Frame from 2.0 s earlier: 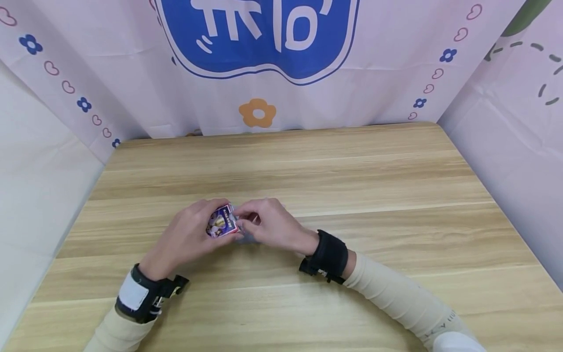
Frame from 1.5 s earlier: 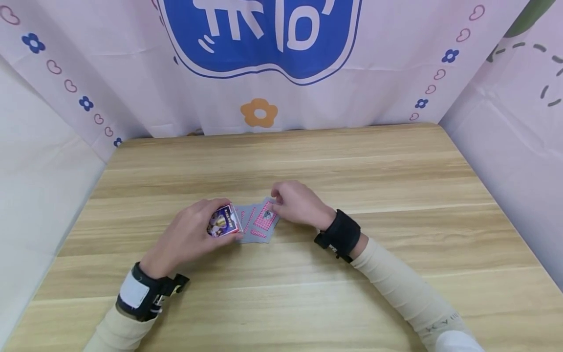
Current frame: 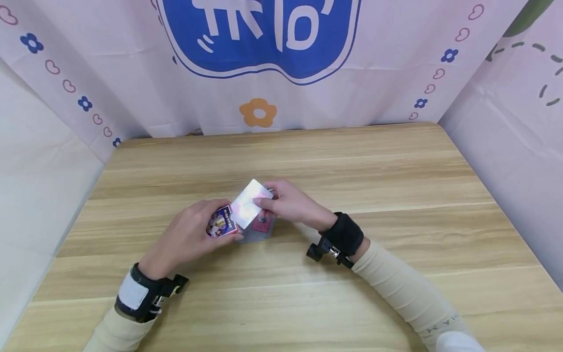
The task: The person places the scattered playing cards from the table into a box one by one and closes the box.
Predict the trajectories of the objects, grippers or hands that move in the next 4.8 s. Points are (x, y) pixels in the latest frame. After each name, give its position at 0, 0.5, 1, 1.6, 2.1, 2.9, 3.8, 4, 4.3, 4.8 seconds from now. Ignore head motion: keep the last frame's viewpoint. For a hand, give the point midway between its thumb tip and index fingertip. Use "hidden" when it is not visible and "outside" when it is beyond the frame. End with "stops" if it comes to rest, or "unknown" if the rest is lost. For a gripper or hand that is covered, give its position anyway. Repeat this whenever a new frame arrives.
pink-backed playing card: (251, 203) (242, 213) (235, 213) hidden hidden hidden hidden hidden hidden hidden
pink-backed playing card: (262, 220) (262, 220) (262, 220) (262, 220) (262, 220) (264, 218) (253, 208) (251, 204) (246, 207) (236, 208)
right hand: (247, 202) (235, 213) (241, 208) (230, 217) (241, 212) (267, 214) (254, 208) (251, 206) (244, 209) (245, 202)

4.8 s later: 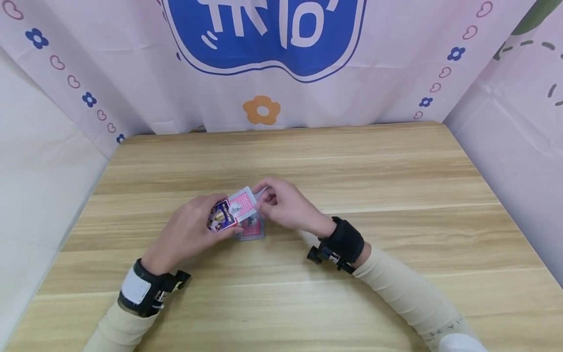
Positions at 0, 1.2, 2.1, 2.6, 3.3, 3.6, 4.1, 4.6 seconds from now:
pink-backed playing card: hidden (265, 198) (265, 201) (258, 196) (248, 198) (244, 202) (239, 206) (232, 211)
right hand: (248, 200) (229, 212) (270, 202) (254, 195) (244, 198) (238, 202) (236, 206) (234, 210)

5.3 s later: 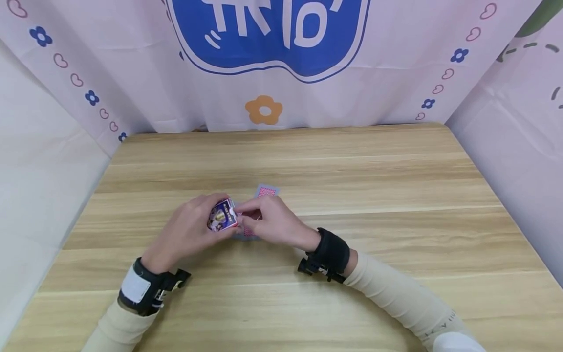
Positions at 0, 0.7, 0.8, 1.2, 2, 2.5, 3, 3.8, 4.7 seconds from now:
pink-backed playing card: (265, 198) (262, 200) (264, 200) (265, 204) (273, 194) (253, 200) (246, 200) (232, 206) hidden
right hand: (228, 216) (254, 194) (261, 198) (268, 206) (267, 194) (247, 201) (235, 200) (233, 207) (231, 212)

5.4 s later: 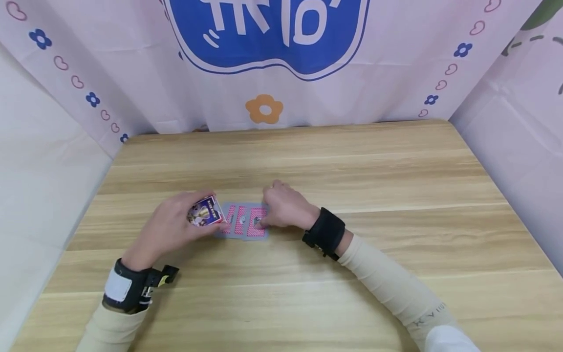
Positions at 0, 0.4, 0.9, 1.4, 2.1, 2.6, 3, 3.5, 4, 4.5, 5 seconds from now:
pink-backed playing card: (258, 221) (253, 206) (247, 198) (240, 198) (233, 201) (226, 208) hidden hidden hidden hidden hidden
pink-backed playing card: (242, 220) (242, 220) (242, 220) (242, 220) (242, 220) (242, 220) (242, 220) (242, 220) (251, 196) (253, 196) (241, 192)
right hand: (256, 220) (252, 203) (244, 191) (237, 196) (236, 192) (226, 205) (224, 209) (222, 211) (248, 191) (253, 195) (244, 176)

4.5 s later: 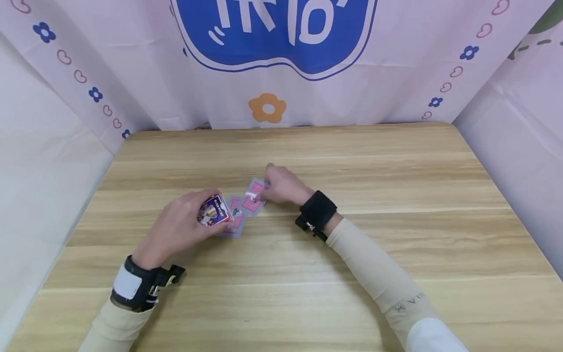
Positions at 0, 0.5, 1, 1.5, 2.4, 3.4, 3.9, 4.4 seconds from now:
pink-backed playing card: (255, 196) (244, 191) (244, 194) (233, 204) (229, 207) hidden hidden hidden
pink-backed playing card: (237, 213) (237, 213) hidden hidden hidden hidden (237, 212) (243, 200)
right hand: (256, 194) (247, 175) (244, 179) (232, 193) (228, 205) (224, 205) (237, 206) (246, 192)

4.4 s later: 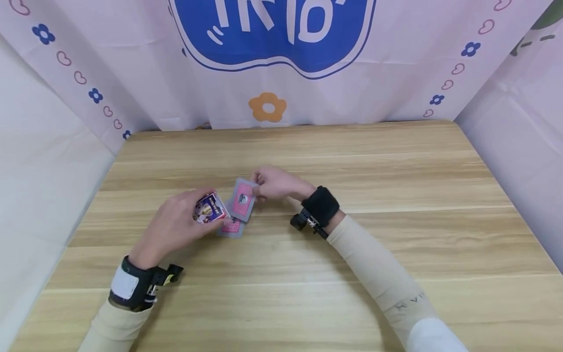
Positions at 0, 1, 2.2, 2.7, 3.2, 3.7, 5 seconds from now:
pink-backed playing card: (243, 199) (244, 185) (233, 193) (226, 199) (225, 201) hidden hidden
pink-backed playing card: (232, 221) (232, 221) (232, 221) (232, 221) (232, 221) (232, 221) (250, 190)
right hand: (246, 192) (242, 176) (233, 192) (229, 193) (229, 198) (220, 210) (240, 189)

